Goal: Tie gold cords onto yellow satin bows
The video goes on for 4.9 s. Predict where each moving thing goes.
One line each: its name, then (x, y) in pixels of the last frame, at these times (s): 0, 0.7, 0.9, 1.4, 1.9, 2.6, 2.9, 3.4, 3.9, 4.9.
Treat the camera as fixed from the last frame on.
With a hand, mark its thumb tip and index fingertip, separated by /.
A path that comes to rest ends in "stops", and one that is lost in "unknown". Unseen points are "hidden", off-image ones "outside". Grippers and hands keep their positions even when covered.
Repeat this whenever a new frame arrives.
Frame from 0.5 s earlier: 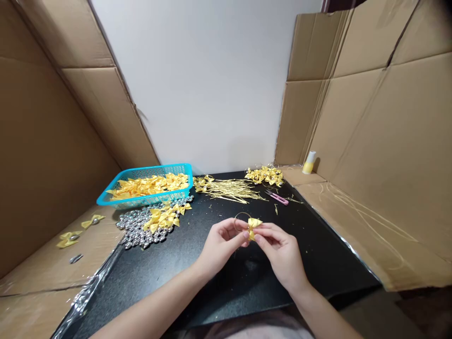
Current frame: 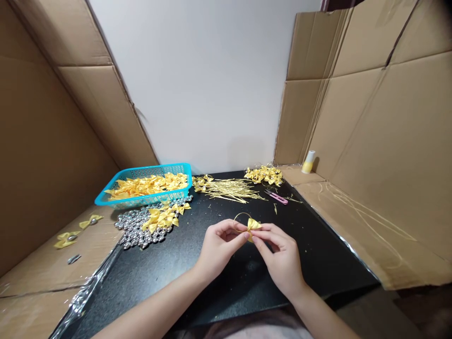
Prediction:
yellow satin bow with silver bell: (252, 227) (250, 228) (251, 229) (251, 230) (252, 231) (253, 233) (250, 229) (254, 234) (255, 236) (245, 229)
gold cord: (242, 214) (246, 216) (246, 216) (244, 214) (245, 215) (247, 222) (244, 219) (247, 225) (249, 235) (260, 237)
left hand: (252, 235)/(249, 234) (245, 233)/(245, 230) (246, 233)/(245, 229) (247, 233)/(242, 228) (249, 233)/(242, 228) (250, 235)/(241, 228) (246, 231)/(236, 225) (250, 237)/(241, 230) (247, 240)/(241, 241) (245, 229)/(230, 227)
right hand: (254, 237)/(248, 234) (249, 241)/(247, 245) (249, 239)/(247, 245) (250, 239)/(247, 245) (250, 240)/(250, 248) (251, 238)/(249, 246) (252, 238)/(251, 245) (252, 238)/(252, 247) (254, 236)/(249, 233) (288, 247)/(289, 249)

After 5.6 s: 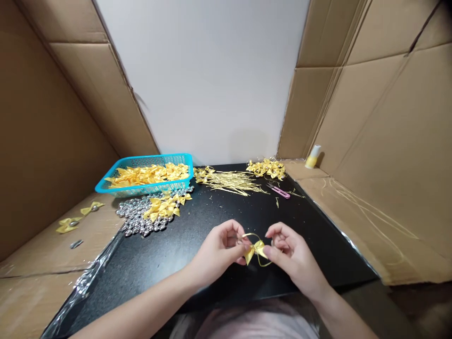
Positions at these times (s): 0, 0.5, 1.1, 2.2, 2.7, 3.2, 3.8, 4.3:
yellow satin bow with silver bell: (255, 250) (242, 261) (241, 256) (245, 251) (244, 251) (234, 239) (234, 237) (239, 219)
gold cord: (254, 236) (248, 268) (249, 280) (247, 277) (248, 269) (262, 254) (261, 260) (235, 209)
left hand: (256, 245)/(244, 241) (249, 265)/(243, 262) (248, 266)/(242, 253) (247, 259)/(248, 256) (245, 256)/(244, 255) (231, 236)/(231, 238) (232, 237)/(232, 239) (237, 214)/(236, 215)
right hand: (263, 243)/(265, 241) (246, 253)/(243, 255) (246, 257)/(242, 257) (252, 257)/(247, 261) (249, 253)/(250, 259) (304, 259)/(303, 277) (302, 270)/(301, 281) (236, 211)/(238, 213)

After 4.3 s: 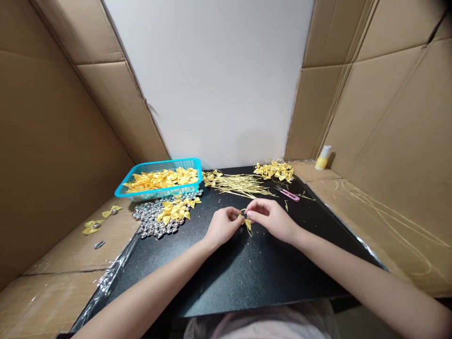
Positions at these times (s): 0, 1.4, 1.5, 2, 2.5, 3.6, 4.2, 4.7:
yellow satin bow with silver bell: (247, 222) (239, 223) (239, 224) (243, 227) (248, 226) (246, 223) (244, 218) (227, 212)
left hand: (245, 218)/(244, 219) (238, 204)/(243, 207) (242, 208)/(246, 212) (245, 211)/(249, 215) (248, 223)/(251, 213) (241, 221)/(243, 216) (234, 210)/(235, 213) (219, 202)/(222, 206)
right hand: (244, 214)/(246, 217) (248, 214)/(247, 218) (247, 214)/(245, 218) (244, 212)/(240, 209) (244, 215)/(242, 215) (245, 211)/(248, 212) (256, 201)/(255, 205) (256, 196)/(261, 204)

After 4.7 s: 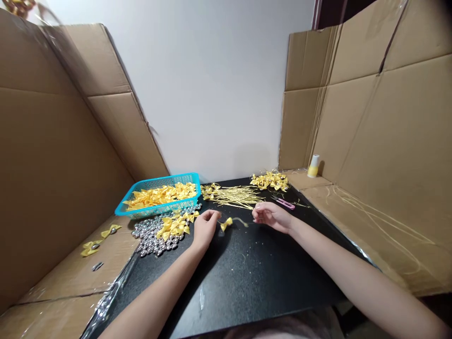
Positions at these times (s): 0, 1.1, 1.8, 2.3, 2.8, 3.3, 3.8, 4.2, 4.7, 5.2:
yellow satin bow with silver bell: (226, 224) (223, 221) (236, 238) (243, 232) (239, 231) (238, 228) (231, 232) (230, 232) (236, 233) (245, 232)
left hand: (219, 214)/(221, 218) (223, 213)/(223, 211) (235, 214)/(240, 214) (247, 228)/(248, 231) (240, 220)/(244, 227) (236, 220)/(240, 228) (234, 226)/(235, 234) (234, 226)/(234, 233) (238, 224)/(240, 235) (244, 227)/(248, 232)
right hand: (253, 206)/(259, 213) (248, 217)/(248, 224) (243, 226)/(240, 229) (241, 222)/(243, 227) (241, 223)/(240, 222) (244, 216)/(246, 221) (247, 212)/(248, 218) (251, 211)/(251, 214) (240, 222)/(238, 224) (241, 221)/(243, 223)

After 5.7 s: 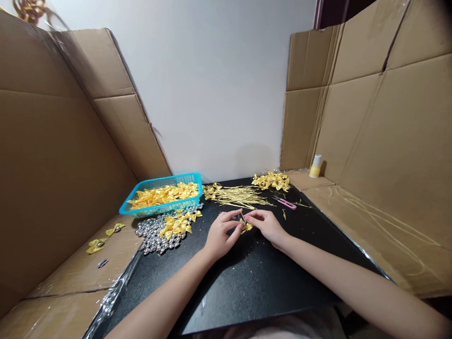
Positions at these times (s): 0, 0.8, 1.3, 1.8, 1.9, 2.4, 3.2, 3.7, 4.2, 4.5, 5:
gold cord: (243, 218) (246, 238) (249, 221) (248, 222) (248, 222) (248, 220) (250, 219) stops
right hand: (243, 217)/(243, 219) (243, 220)/(243, 221) (250, 209)/(248, 211) (248, 212)/(248, 212) (247, 212)/(247, 213) (250, 209)/(248, 209) (252, 206)/(251, 206) (254, 203)/(253, 204) (252, 206)/(253, 201) (255, 202)/(256, 199) (259, 198)/(260, 195)

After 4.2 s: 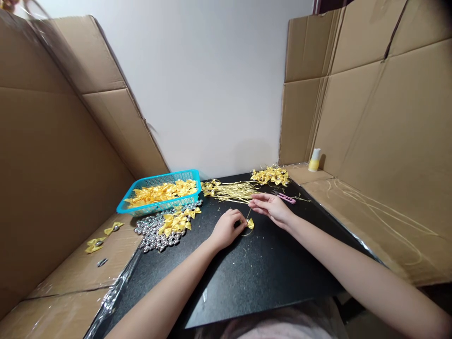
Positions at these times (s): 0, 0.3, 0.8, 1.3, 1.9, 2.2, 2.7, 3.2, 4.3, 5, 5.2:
yellow satin bow with silver bell: (250, 223) (250, 223) (249, 224) (250, 223) (249, 222) (249, 222) (249, 223) (260, 242) (258, 248) (258, 255) (258, 255)
gold cord: (249, 214) (250, 212) (251, 211) (252, 210) (255, 214) (255, 214) (254, 214) (260, 219) (257, 231) stops
left hand: (247, 223)/(247, 227) (247, 223)/(247, 227) (246, 224)/(247, 228) (248, 224)/(248, 229) (242, 228)/(247, 225) (245, 228)/(247, 223) (248, 228)/(250, 223) (258, 242)/(258, 242) (258, 250)/(262, 253) (258, 251)/(263, 257) (261, 248)/(265, 256)
right hand: (251, 201)/(252, 197) (254, 197)/(255, 194) (258, 193)/(259, 190) (259, 191)/(260, 189) (258, 195)/(258, 191) (259, 195)/(258, 191) (259, 195)/(258, 192) (271, 180)/(268, 176) (260, 197)/(259, 195) (259, 197)/(258, 196) (257, 198)/(257, 198)

